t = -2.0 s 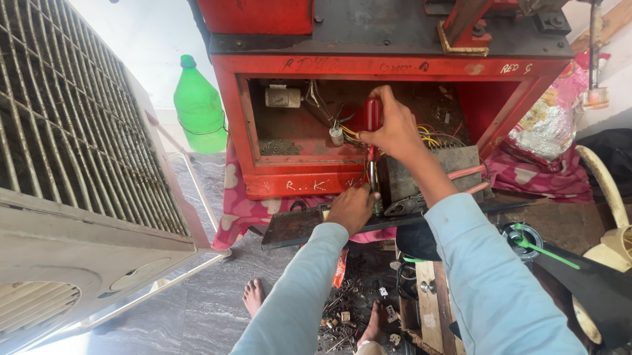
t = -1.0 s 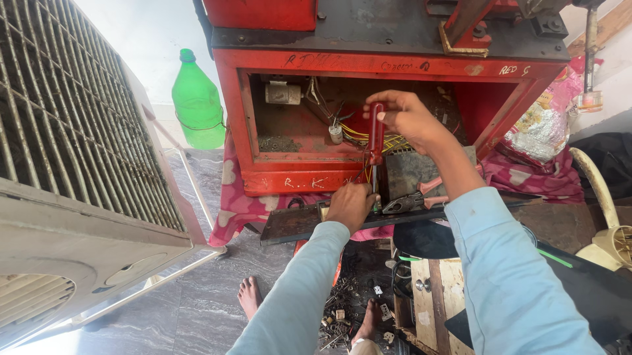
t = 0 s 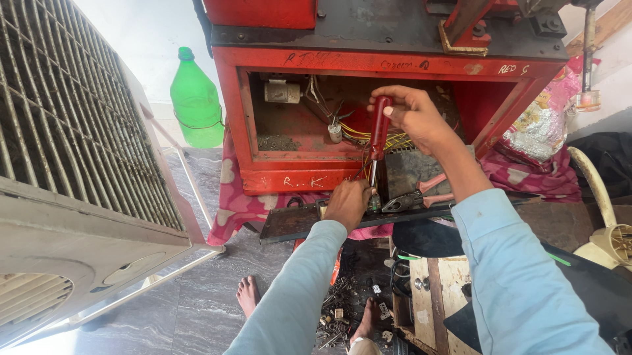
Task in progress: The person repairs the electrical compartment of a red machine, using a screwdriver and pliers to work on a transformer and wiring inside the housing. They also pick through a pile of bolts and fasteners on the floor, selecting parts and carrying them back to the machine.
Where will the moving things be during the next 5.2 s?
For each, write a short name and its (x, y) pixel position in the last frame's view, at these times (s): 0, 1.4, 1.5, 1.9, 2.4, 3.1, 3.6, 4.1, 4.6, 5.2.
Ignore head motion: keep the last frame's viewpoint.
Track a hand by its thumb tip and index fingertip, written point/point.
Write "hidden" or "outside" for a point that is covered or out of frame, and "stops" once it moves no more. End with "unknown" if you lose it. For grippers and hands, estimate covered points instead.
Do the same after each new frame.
right hand: (386, 110)/(373, 95) (367, 114)/(382, 102) (366, 115)/(376, 102) (372, 112)/(371, 100) (375, 115)/(397, 102) (372, 119)/(370, 99) (382, 122)/(399, 105) (377, 121)/(367, 103) (377, 122)/(370, 108) (380, 126)/(395, 108)

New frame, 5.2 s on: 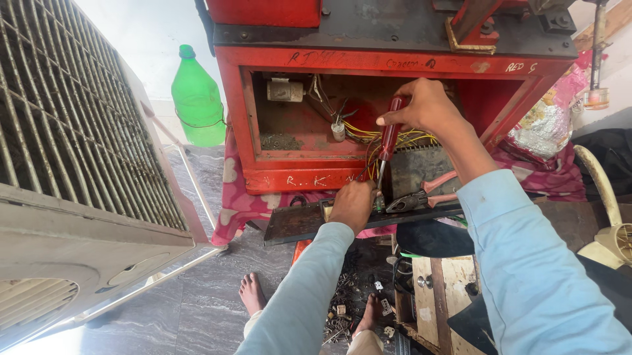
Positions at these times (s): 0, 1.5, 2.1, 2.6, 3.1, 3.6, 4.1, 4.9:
red-handled screwdriver: (387, 143) (376, 143) (374, 144) (377, 142) stops
right hand: (384, 124)/(399, 106) (367, 113)/(382, 107) (369, 107)/(366, 99) (376, 106)/(373, 102) (381, 106)/(378, 101) (388, 103)/(376, 97) (386, 98)/(380, 102) (391, 114)/(375, 119)

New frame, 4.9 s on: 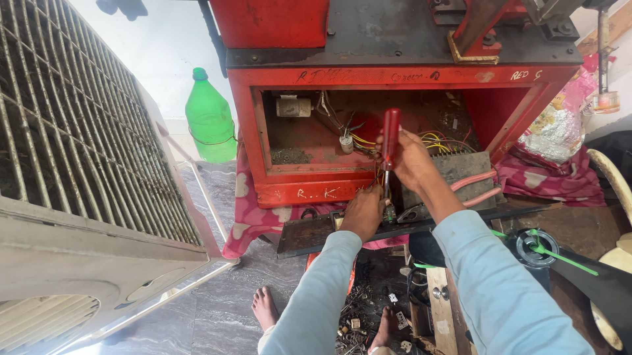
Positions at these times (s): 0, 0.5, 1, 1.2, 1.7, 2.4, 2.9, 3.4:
red-handled screwdriver: (389, 153) (384, 152) (377, 154) (375, 155) (387, 159) (391, 163) (391, 166) (399, 164)
left hand: (388, 202)/(380, 198) (390, 205)/(378, 199) (391, 208)/(378, 206) (386, 216)/(377, 209) (383, 215)/(382, 209) (378, 217)/(381, 214) (383, 211)/(377, 204) (379, 213)/(379, 209)
right hand: (398, 125)/(383, 130) (393, 127)/(371, 140) (388, 132)/(363, 150) (387, 138)/(368, 150) (394, 145)/(375, 157) (400, 150)/(380, 162) (397, 153)/(382, 167) (400, 157)/(387, 164)

